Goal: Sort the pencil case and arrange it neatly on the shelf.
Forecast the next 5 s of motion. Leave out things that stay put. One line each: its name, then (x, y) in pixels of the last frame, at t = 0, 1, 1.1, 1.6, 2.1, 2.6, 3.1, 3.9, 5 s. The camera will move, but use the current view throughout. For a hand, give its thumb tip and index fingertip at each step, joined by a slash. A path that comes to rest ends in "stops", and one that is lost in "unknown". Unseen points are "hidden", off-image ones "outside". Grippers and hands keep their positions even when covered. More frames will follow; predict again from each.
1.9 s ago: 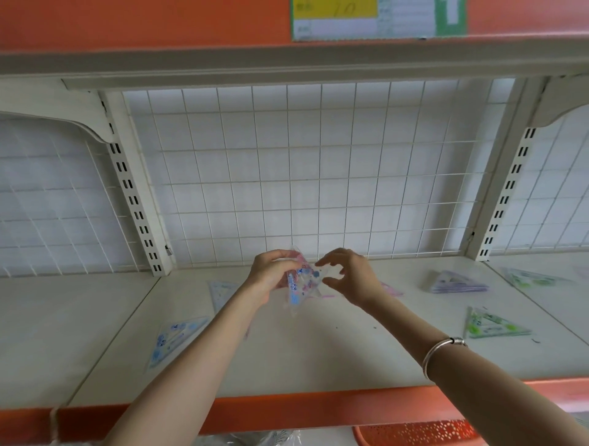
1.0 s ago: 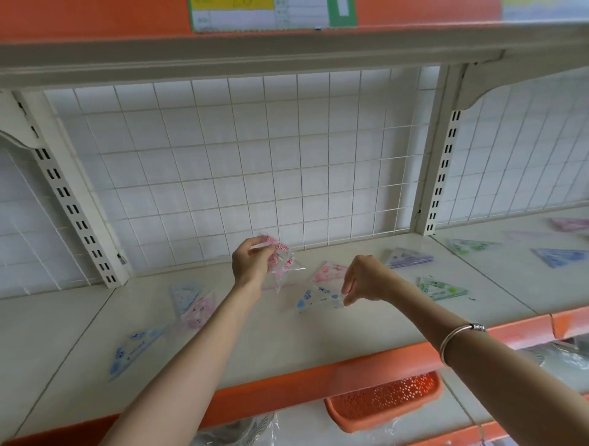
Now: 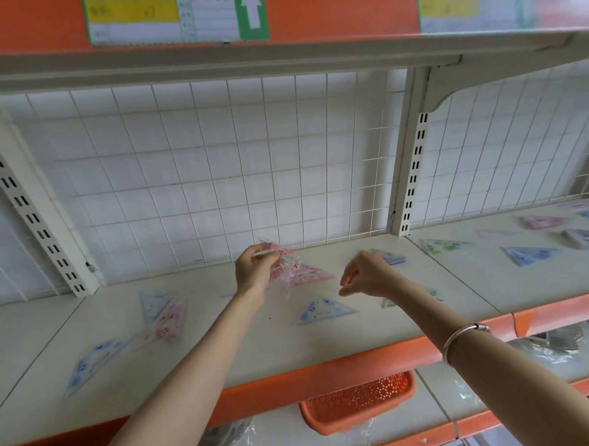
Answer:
pink patterned set square: (283, 262) (277, 258) (279, 258) (308, 267) (310, 274) stops
clear set square: (288, 274) (272, 273) (274, 272) (255, 261) (265, 266) (282, 264) (294, 245) (322, 256) (380, 257)
left hand: (277, 255)/(273, 248) (270, 259)/(262, 256) (272, 258)/(263, 254) (242, 259)/(230, 250) (254, 261)/(244, 251) (272, 257)/(263, 248) (286, 254)/(282, 249) (308, 250)/(309, 242) (345, 254)/(337, 246)
right hand: (340, 294)/(342, 287) (301, 269)/(303, 265) (301, 266)/(302, 264) (328, 268)/(330, 269) (333, 272)/(336, 273) (301, 255)/(300, 253) (305, 258)/(306, 261) (332, 261)/(325, 240) (387, 265)/(388, 252)

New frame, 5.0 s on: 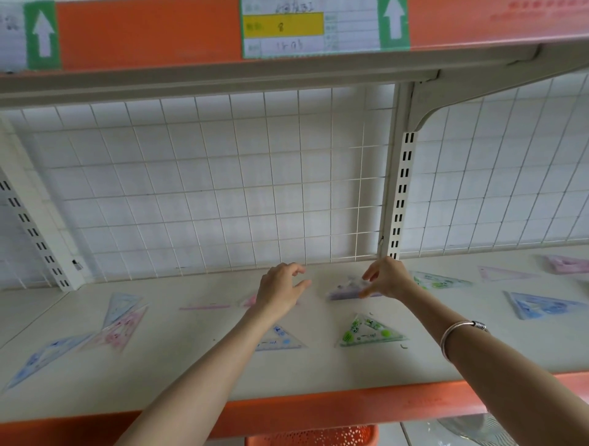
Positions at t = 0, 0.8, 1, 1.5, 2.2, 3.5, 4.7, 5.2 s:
blue patterned set square: (48, 357) (48, 357) (48, 357) (46, 360) (43, 364) (85, 348) (83, 317) (98, 313)
pink patterned set square: hidden hidden hidden hidden hidden (129, 336) (132, 299) (136, 298)
left hand: (309, 281)/(305, 271) (266, 284)/(262, 269) (229, 288)/(230, 273) (117, 308)/(121, 293) (87, 342)/(95, 316) (122, 342)/(143, 309) (125, 308)/(126, 299) (128, 304)/(131, 296)
right hand: (358, 298)/(364, 282) (304, 283)/(313, 267) (276, 287)/(285, 270) (182, 303)/(185, 282) (136, 322)/(112, 312) (159, 333)/(143, 333) (150, 342)/(146, 337) (152, 340)/(150, 335)

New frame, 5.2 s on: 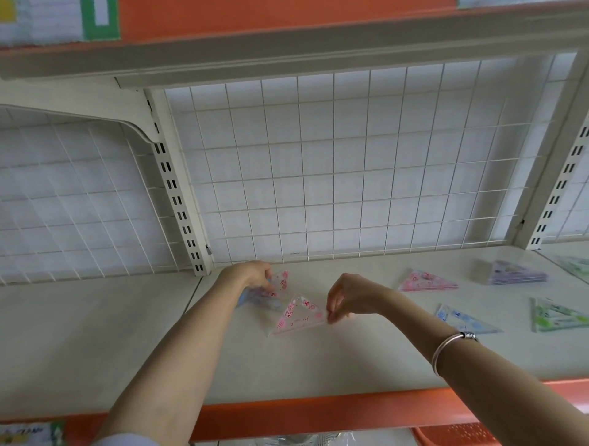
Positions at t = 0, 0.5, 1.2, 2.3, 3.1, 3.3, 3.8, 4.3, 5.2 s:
blue patterned set square: (248, 297) (245, 313) (254, 324) (319, 289) (383, 286) (378, 289) (389, 283) (388, 281) (382, 282)
pale blue set square: (267, 297) (267, 305) (272, 299) (335, 259) (397, 252) (396, 255) (409, 256) (411, 261) (406, 259)
pink patterned set square: (301, 315) (300, 316) (300, 315) (367, 276) (459, 268) (462, 274) (472, 275) stops
pink patterned set square: (277, 283) (271, 291) (284, 290) (335, 247) (391, 240) (390, 245) (409, 246) (430, 237) (456, 323)
left hand: (273, 289)/(269, 281) (270, 298)/(260, 299) (278, 315)/(274, 300) (336, 269)/(337, 274) (400, 260)/(401, 267) (381, 263)/(394, 263) (397, 265)/(397, 257) (400, 264)/(394, 252) (393, 264)/(386, 249)
right hand: (329, 324)/(328, 319) (330, 324)/(328, 321) (329, 324)/(327, 320) (386, 284)/(383, 283) (451, 278)/(446, 260) (455, 284)/(452, 270) (435, 255)/(434, 254) (441, 240)/(437, 242) (456, 310)/(441, 303)

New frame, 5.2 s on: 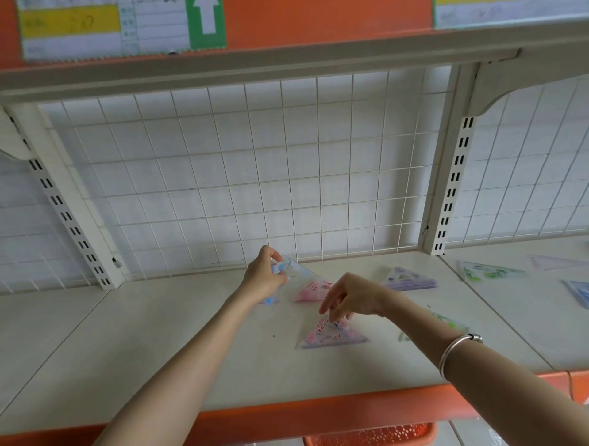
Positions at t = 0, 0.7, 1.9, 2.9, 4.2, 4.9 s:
blue patterned set square: (272, 293) (274, 298) (260, 293) (281, 292) (286, 295) (321, 307)
pale blue set square: (293, 270) (295, 273) (278, 265) (294, 272) (297, 280) (326, 303)
pink patterned set square: (331, 333) (332, 336) (334, 291) (322, 289) stops
left hand: (284, 274)/(278, 260) (288, 275)/(282, 262) (272, 268)/(264, 255) (292, 276)/(282, 261) (283, 282)/(295, 268) (325, 329)/(319, 282)
right hand: (333, 320)/(322, 313) (329, 316)/(325, 307) (337, 280)/(332, 275) (312, 275)/(311, 271) (315, 278)/(298, 251) (341, 310)/(334, 292)

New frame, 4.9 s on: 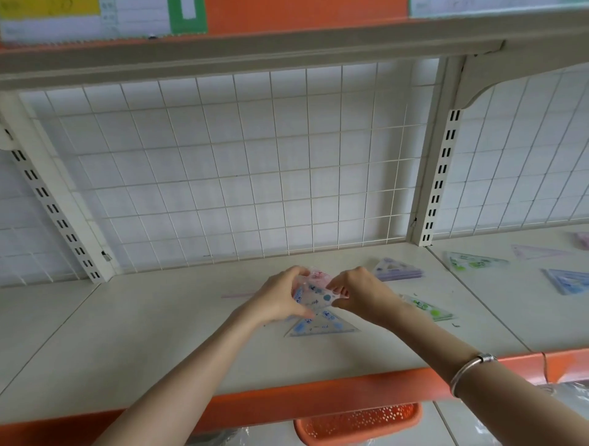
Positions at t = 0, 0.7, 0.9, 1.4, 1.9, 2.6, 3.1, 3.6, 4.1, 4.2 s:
blue patterned set square: (320, 325) (323, 326) (324, 326) (317, 311) (315, 307) (318, 310) (319, 310) (326, 307) (322, 308) (319, 311)
blue patterned set square: (311, 297) (322, 324) hidden hidden hidden hidden hidden hidden hidden hidden
pale blue set square: (317, 293) (324, 320) hidden hidden hidden hidden hidden hidden hidden hidden
left hand: (315, 318)/(309, 273) (311, 338)/(302, 307) (309, 339)/(300, 321) (301, 322)/(307, 298) (296, 310)/(298, 293) (298, 309)/(301, 293) (309, 305)/(299, 300) (305, 302)/(296, 304) (316, 323)/(312, 309) (307, 330)/(312, 305)
right hand: (331, 300)/(324, 283) (343, 328)/(337, 309) (337, 337)/(338, 315) (327, 321)/(331, 312) (331, 310)/(332, 312) (333, 308)/(322, 297) (338, 314)/(329, 313) (346, 319)/(332, 300) (349, 318)/(335, 305) (347, 320)/(332, 306)

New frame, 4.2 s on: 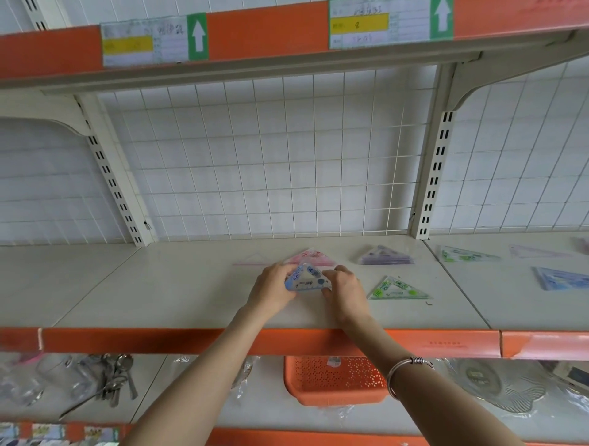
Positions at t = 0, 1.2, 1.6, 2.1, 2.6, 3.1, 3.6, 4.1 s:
blue patterned set square: (307, 279) (308, 292) stops
left hand: (295, 292)/(303, 273) (297, 299)/(301, 260) (298, 299)/(300, 261) (302, 297)/(300, 262) (295, 262)/(295, 241) (301, 268)/(296, 254) (298, 258)/(298, 251) (298, 247)/(300, 240)
right hand: (331, 289)/(320, 277) (330, 296)/(326, 287) (333, 296)/(327, 286) (331, 285)/(330, 274) (325, 264)/(327, 245) (313, 262)/(327, 256) (315, 253)/(314, 245) (312, 247)/(308, 245)

